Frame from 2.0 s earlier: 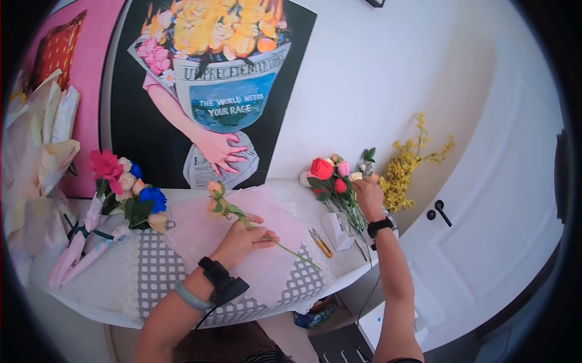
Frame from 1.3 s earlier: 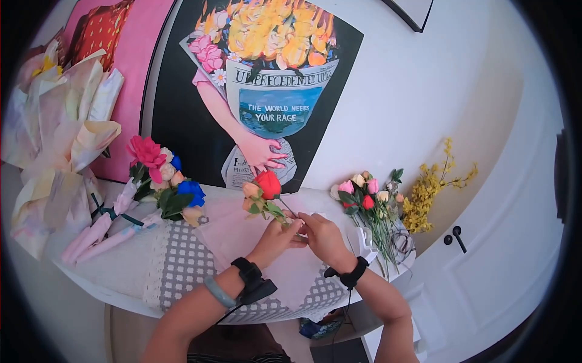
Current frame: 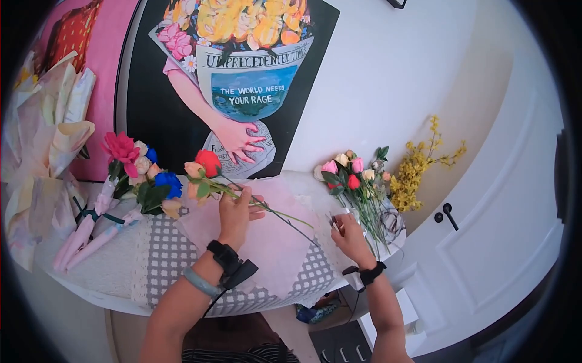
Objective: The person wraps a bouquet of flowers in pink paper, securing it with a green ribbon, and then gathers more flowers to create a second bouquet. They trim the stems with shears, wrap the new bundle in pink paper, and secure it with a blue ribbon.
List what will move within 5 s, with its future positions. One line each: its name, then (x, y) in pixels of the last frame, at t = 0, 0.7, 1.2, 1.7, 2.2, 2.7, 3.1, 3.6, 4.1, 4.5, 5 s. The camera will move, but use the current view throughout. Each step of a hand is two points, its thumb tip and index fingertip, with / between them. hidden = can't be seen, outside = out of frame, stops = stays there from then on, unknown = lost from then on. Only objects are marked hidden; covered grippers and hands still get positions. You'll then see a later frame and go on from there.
peach rose stem with bud: (207, 185) (203, 187) (218, 193) (220, 195) (222, 191) (218, 188) (213, 189) (220, 192) (240, 191) (238, 189) (243, 191)
large red rose: (209, 165) (203, 166) (219, 169) (226, 171) (227, 170) (223, 167) (216, 169) (225, 170) (226, 170) (226, 172) (231, 175)
yellow-handled shears: (335, 225) (324, 237) (288, 216) (254, 190) (274, 191) (302, 234) (321, 236) (317, 233) (319, 235) (331, 224) (329, 230)
left hand: (249, 188)/(247, 190) (245, 185)/(242, 188) (257, 195)/(257, 196) (262, 197)/(263, 197) (260, 196)/(262, 198) (256, 194)/(257, 197) (254, 193)/(254, 195) (263, 195)/(264, 196) (271, 203)/(272, 204) (267, 203)/(268, 208) (271, 209)/(272, 214)
right hand: (334, 229)/(336, 221) (327, 244)/(327, 233) (289, 225)/(289, 210) (262, 198)/(261, 185) (276, 200)/(277, 184) (306, 238)/(304, 229) (322, 242)/(324, 232) (317, 239)/(315, 234) (314, 243)/(312, 244) (330, 231)/(332, 223) (333, 234)/(335, 235)

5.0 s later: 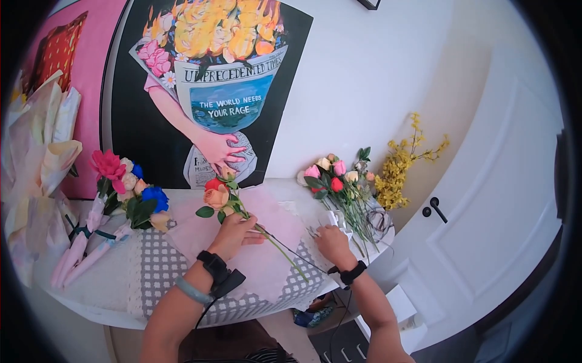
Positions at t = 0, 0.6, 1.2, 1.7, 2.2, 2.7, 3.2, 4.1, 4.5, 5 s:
peach rose stem with bud: (226, 201) (228, 202) (229, 201) (233, 203) (233, 202) (230, 201) (225, 201) (221, 203) (209, 212) (202, 208)
large red rose: (215, 186) (215, 186) (217, 186) (222, 187) (223, 186) (220, 185) (214, 185) (207, 185) (204, 191) (196, 188)
large cream rose: (352, 177) (352, 177) (352, 177) (352, 177) (352, 177) (367, 157) (241, 170) (228, 186) (217, 196) (210, 191)
left hand: (255, 217)/(257, 222) (256, 218)/(256, 220) (257, 218)/(257, 220) (261, 221)/(261, 223) (260, 220)/(261, 224) (259, 219)/(259, 223) (255, 215)/(258, 217) (255, 215)/(257, 212) (252, 212)/(254, 217) (245, 208)/(248, 212)
right hand: (318, 237)/(321, 237) (357, 216)/(356, 215) (357, 214)/(357, 214) (369, 209)/(370, 209) (362, 210)/(364, 211) (372, 200)/(377, 193) (312, 239)/(304, 224) (297, 251)/(285, 233) (297, 254)/(282, 237) (316, 239)/(318, 233)

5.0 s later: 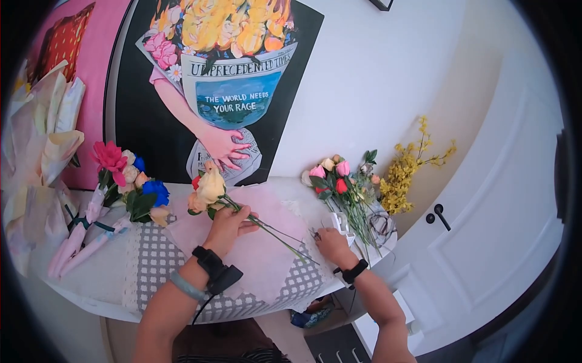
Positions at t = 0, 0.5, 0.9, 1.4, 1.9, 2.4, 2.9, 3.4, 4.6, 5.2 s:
large red rose: (197, 183) (193, 182) (192, 181) (195, 180) (188, 184) (199, 182) (200, 182) (212, 172) (205, 176) (203, 178)
yellow-handled shears: (316, 235) (328, 229) (318, 241) (320, 234) (321, 241) (319, 232) (318, 238) (267, 190) (312, 222) (317, 233)
large cream rose: (212, 187) (207, 189) (206, 189) (207, 189) (200, 192) (210, 191) (215, 193) (227, 194) (220, 194) (212, 196)
left hand: (247, 206)/(249, 210) (245, 205)/(246, 208) (245, 204)/(246, 208) (246, 205)/(246, 208) (241, 202)/(244, 205) (249, 208)/(250, 211) (249, 209)/(250, 213) (262, 211)/(261, 213) (258, 211)/(257, 211) (255, 209)/(257, 213)
right hand: (318, 241)/(321, 235) (326, 234)/(328, 225) (319, 246)/(320, 237) (320, 242)/(320, 235) (320, 249)/(322, 240) (317, 241)/(323, 231) (318, 244)/(324, 239) (274, 205)/(274, 185) (307, 230)/(315, 228) (383, 209)/(379, 209)

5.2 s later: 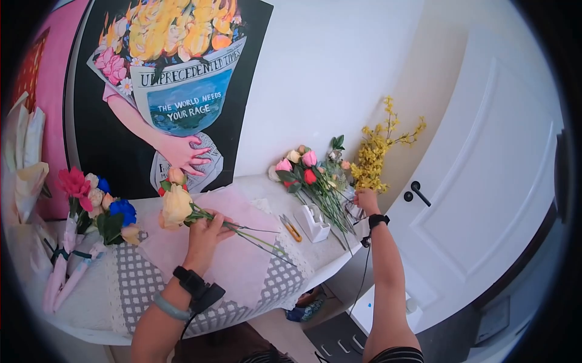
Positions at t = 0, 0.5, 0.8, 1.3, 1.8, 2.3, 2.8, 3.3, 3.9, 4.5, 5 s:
peach rose stem with bud: (169, 221) (168, 219) (168, 221) (169, 218) (172, 218) (183, 223) (187, 220) (185, 218) (179, 223) (179, 226) (171, 232)
large red rose: (164, 191) (163, 190) (163, 191) (165, 190) (176, 184) (187, 178) (186, 180) (188, 179) (182, 180) (176, 184) (160, 198)
large cream rose: (177, 207) (178, 205) (178, 205) (181, 203) (185, 211) (204, 217) (211, 207) (209, 210) (202, 219) (200, 213) (183, 211)
pale green filler sprig: (336, 172) (333, 171) (342, 172) (283, 133) (187, 187) (210, 204) (234, 182) (230, 190) (226, 189) (226, 182) (200, 182)
left hand: (219, 214)/(222, 218) (218, 214)/(220, 217) (220, 215)/(220, 217) (221, 216)/(222, 218) (225, 217)/(227, 213) (229, 221)/(232, 218) (231, 221)/(229, 219) (231, 221)/(232, 221) (226, 220)/(224, 217) (225, 217)/(226, 219) (220, 216)/(222, 215)
right hand: (357, 194)/(353, 195) (341, 187)/(336, 198) (356, 179)/(349, 180) (321, 173)/(316, 160) (230, 221)/(218, 211) (239, 225)/(229, 217) (247, 222)/(242, 211) (242, 223)/(236, 215) (240, 221)/(233, 216) (234, 229)/(229, 218) (233, 231)/(228, 220)

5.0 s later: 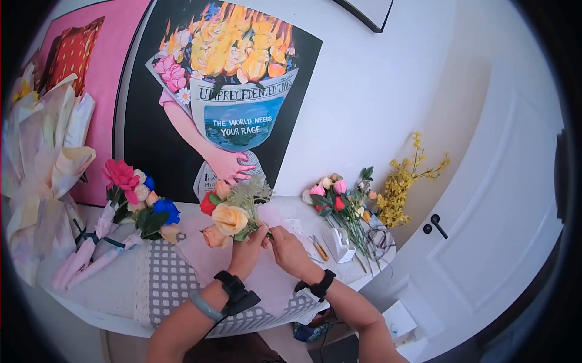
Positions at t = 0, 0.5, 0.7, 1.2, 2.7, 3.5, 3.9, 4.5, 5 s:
peach rose stem with bud: (216, 236) (227, 229) (223, 227) (219, 228) (228, 228) (222, 228) (221, 227) (225, 230) (230, 235)
large cream rose: (230, 219) (241, 202) (237, 203) (234, 203) (243, 204) (237, 204) (237, 204) (244, 206) (245, 204)
pale green filler sprig: (249, 195) (255, 181) (251, 181) (250, 180) (259, 179) (255, 180) (254, 179) (255, 181) (266, 174)
pale yellow rose with dark leaves: (326, 183) (326, 183) (326, 183) (326, 183) (331, 145) (326, 184) stops
pink rose: (340, 187) (340, 187) (340, 187) (340, 187) (340, 187) (340, 187) (340, 187) (283, 177) (253, 204)
left hand: (264, 227)/(265, 227) (267, 229)/(271, 226) (266, 229)/(273, 230) (264, 228)/(269, 230) (270, 229)/(276, 232) (268, 230)/(273, 232) (268, 229)/(273, 231) (274, 231)/(282, 234) (271, 230)/(277, 229)
right hand: (272, 243)/(270, 233) (280, 242)/(268, 232) (278, 244)/(268, 236) (351, 209)/(349, 207) (360, 215)/(353, 218) (360, 219)/(360, 220) (358, 221)/(357, 217) (329, 233)/(326, 226) (292, 245)/(289, 239)

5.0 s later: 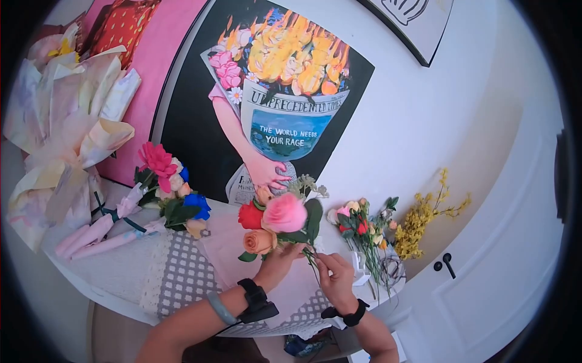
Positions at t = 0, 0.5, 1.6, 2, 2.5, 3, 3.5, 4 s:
peach rose stem with bud: (259, 241) (274, 244) (257, 233) (262, 239) (265, 257) (271, 263) (254, 245) (249, 242)
large red rose: (252, 216) (255, 222) (243, 212) (248, 215) (240, 228) (243, 233) (230, 222) (227, 222)
yellow-handled shears: (338, 267) (338, 267) (338, 267) (345, 259) (318, 245) (316, 255) (344, 228) (321, 266)
large cream rose: (281, 214) (282, 213) (264, 210) (271, 213) (266, 219) (272, 225) (251, 210) (247, 208)
pale green filler sprig: (307, 189) (303, 182) (294, 178) (300, 181) (291, 183) (294, 190) (272, 175) (269, 172)
pink rose: (286, 215) (303, 210) (286, 204) (291, 208) (291, 218) (298, 226) (274, 203) (268, 201)
left hand: (302, 244)/(307, 244) (304, 246)/(303, 241) (300, 240)/(301, 242) (302, 243)/(302, 241) (296, 243)/(301, 236) (260, 241)/(275, 235) (290, 232)/(294, 228) (288, 228)/(292, 230)
right hand: (319, 262)/(318, 255) (315, 267)/(314, 244) (338, 266)/(343, 262) (341, 264)/(344, 260) (323, 258)/(325, 236) (323, 268)/(326, 238) (342, 245)/(349, 224) (322, 276)/(324, 260)

